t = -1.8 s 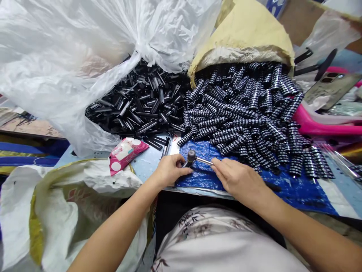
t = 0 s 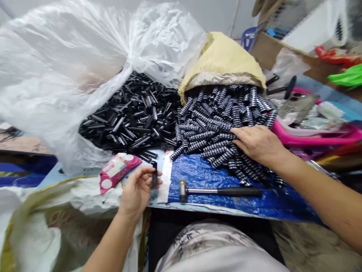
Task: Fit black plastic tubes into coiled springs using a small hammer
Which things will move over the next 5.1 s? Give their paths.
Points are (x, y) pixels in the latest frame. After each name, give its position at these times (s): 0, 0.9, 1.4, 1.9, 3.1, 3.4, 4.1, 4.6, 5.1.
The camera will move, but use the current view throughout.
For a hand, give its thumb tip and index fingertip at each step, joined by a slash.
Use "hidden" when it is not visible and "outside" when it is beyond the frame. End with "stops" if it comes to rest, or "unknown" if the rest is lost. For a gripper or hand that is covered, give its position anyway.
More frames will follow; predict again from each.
small hammer with black handle: (218, 192) (218, 192) (218, 192) (218, 192) (207, 189) (207, 196) (214, 188) stops
black plastic tube: (154, 175) (182, 190) (186, 193) (191, 196) (178, 178) (166, 184) hidden hidden hidden
black-and-white coiled spring: hidden hidden (195, 196) (196, 199) (174, 185) (163, 189) hidden hidden hidden
black plastic tube: hidden hidden hidden hidden hidden hidden hidden (162, 179) (180, 181)
left hand: (148, 167)/(153, 170) (187, 188)/(191, 189) (204, 195)/(200, 192) (193, 184)/(199, 188) (184, 186)/(176, 179) (169, 192)/(162, 187) (150, 157)/(150, 161) (168, 169)/(164, 168) (189, 174)/(188, 176)

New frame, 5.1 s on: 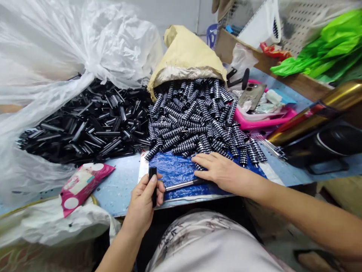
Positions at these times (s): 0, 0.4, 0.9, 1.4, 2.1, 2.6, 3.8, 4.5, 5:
small hammer with black handle: (187, 184) (187, 184) (187, 184) (187, 184) (193, 188) (179, 183) (198, 180) stops
black plastic tube: (153, 185) (152, 189) (178, 174) (172, 183) (149, 179) (152, 187) hidden hidden hidden
black-and-white coiled spring: (199, 164) (193, 174) (190, 169) (184, 187) (148, 185) (149, 195) hidden hidden hidden
left hand: (160, 175)/(162, 177) (161, 178)/(162, 179) (193, 175)/(184, 170) (173, 175)/(181, 184) (157, 181)/(157, 176) (161, 192)/(153, 187) (127, 167)/(127, 170) unknown
right hand: (205, 172)/(195, 174) (193, 160)/(183, 166) (195, 152)/(180, 159) (183, 211)/(184, 170) (189, 189)/(186, 184) (179, 187)/(171, 180) (186, 130)/(188, 134) (268, 134)/(266, 137) (217, 152)/(219, 147)

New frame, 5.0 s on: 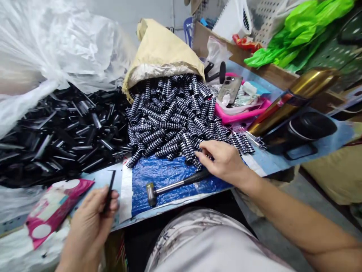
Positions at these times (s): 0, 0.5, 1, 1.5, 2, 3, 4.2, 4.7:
small hammer with black handle: (181, 183) (181, 183) (181, 183) (181, 183) (181, 183) (181, 183) (149, 210) (175, 197)
black plastic tube: (110, 191) (130, 192) (130, 198) (161, 194) (158, 184) (151, 198) (139, 193) outside
black-and-white coiled spring: hidden hidden (201, 150) (181, 178) (174, 180) (156, 202) (136, 201) outside
left hand: (114, 187)/(105, 198) (136, 188)/(133, 184) (137, 183)/(141, 181) (164, 188)/(167, 194) (172, 184)/(165, 177) (152, 192)/(160, 186) (148, 200)/(137, 196) (95, 223)/(93, 216)
right hand: (198, 154)/(200, 148) (188, 156)/(191, 151) (199, 156)/(197, 147) (181, 159)/(175, 170) (174, 162)/(167, 168) (160, 221)/(153, 190) (155, 208)/(141, 204) (172, 201)/(168, 197)

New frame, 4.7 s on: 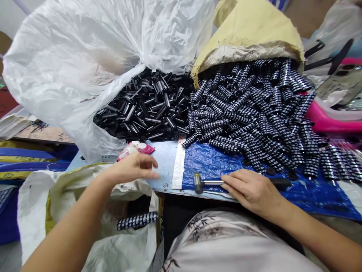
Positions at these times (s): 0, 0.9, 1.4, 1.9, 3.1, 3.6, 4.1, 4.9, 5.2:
small hammer with black handle: (238, 183) (241, 181) (241, 181) (241, 181) (241, 181) (237, 185) (226, 170) (242, 173) (238, 172)
black plastic tube: hidden (152, 139) (211, 153) (210, 168) (224, 170) (188, 162) (189, 169) (137, 250) hidden
black-and-white coiled spring: hidden (285, 159) (248, 162) (253, 174) (228, 180) (186, 167) (185, 177) (137, 246) hidden
left hand: (161, 175)/(158, 169) (156, 141)/(149, 140) (222, 152)/(216, 149) (220, 165)/(217, 166) (232, 170)/(230, 169) (195, 166)/(193, 163) (197, 174)/(188, 170) (158, 154)/(160, 154) (164, 149)/(164, 154)
right hand: (225, 186)/(220, 181) (269, 160)/(273, 153) (261, 166)/(250, 161) (255, 154)/(234, 164) (221, 195)/(238, 163) (233, 184)/(228, 179) (225, 177)/(215, 167) (231, 176)/(231, 168) (192, 149)/(191, 149)

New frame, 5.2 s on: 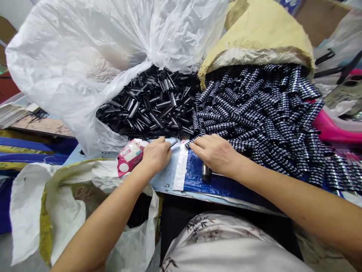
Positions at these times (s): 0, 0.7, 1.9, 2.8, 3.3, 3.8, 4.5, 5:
small hammer with black handle: (240, 175) (240, 175) (240, 175) (233, 171) (231, 186) (234, 180) (244, 177) (244, 177)
black plastic tube: (171, 144) (185, 182) (218, 177) (193, 161) (185, 167) hidden hidden hidden
black-and-white coiled spring: (195, 141) (225, 176) (220, 181) (189, 167) (181, 172) hidden hidden hidden
black plastic tube: hidden hidden hidden hidden hidden hidden (177, 160) (202, 162)
black-and-white coiled spring: hidden hidden hidden hidden hidden hidden (252, 149) (247, 167)
left hand: (167, 148)/(167, 152) (193, 178)/(199, 180) (222, 167)/(224, 170) (203, 172)/(195, 166) (186, 178)/(180, 169) (160, 136)/(162, 140) (182, 151)/(178, 152) (210, 156)/(208, 160)
right hand: (196, 150)/(195, 150) (222, 155)/(212, 166) (218, 199)/(233, 164) (231, 174)/(224, 166) (230, 189)/(223, 181) (234, 175)/(231, 170) (245, 151)/(242, 139) (250, 144)/(229, 153)

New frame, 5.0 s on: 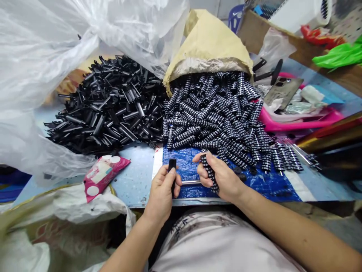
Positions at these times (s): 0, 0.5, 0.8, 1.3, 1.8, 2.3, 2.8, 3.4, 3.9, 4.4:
small hammer with black handle: (201, 181) (201, 181) (201, 181) (201, 181) (201, 181) (201, 181) (206, 171) (194, 196) (206, 180) (209, 178)
black plastic tube: (172, 174) (188, 169) (181, 175) (187, 178) (181, 177) (185, 183) (168, 178) (167, 179) outside hidden
black-and-white coiled spring: (209, 172) (198, 166) (191, 176) (191, 182) (188, 183) (189, 184) (165, 183) (164, 184) outside hidden
left hand: (178, 167)/(178, 169) (205, 172)/(201, 170) (189, 170)/(192, 175) (191, 171)/(195, 172) (188, 173)/(186, 173) (188, 175)/(188, 174) (171, 183)/(167, 181) (173, 183)/(165, 179) (127, 167)/(128, 169) (130, 139)/(130, 139)
right hand: (208, 152)/(195, 161) (203, 165)/(196, 146) (195, 196)/(199, 160) (191, 195)/(195, 167) (189, 196)/(194, 166) (189, 199)/(192, 168) (206, 179)/(199, 172) (185, 199)/(180, 193) (194, 175)/(191, 167) (193, 132)/(186, 135)

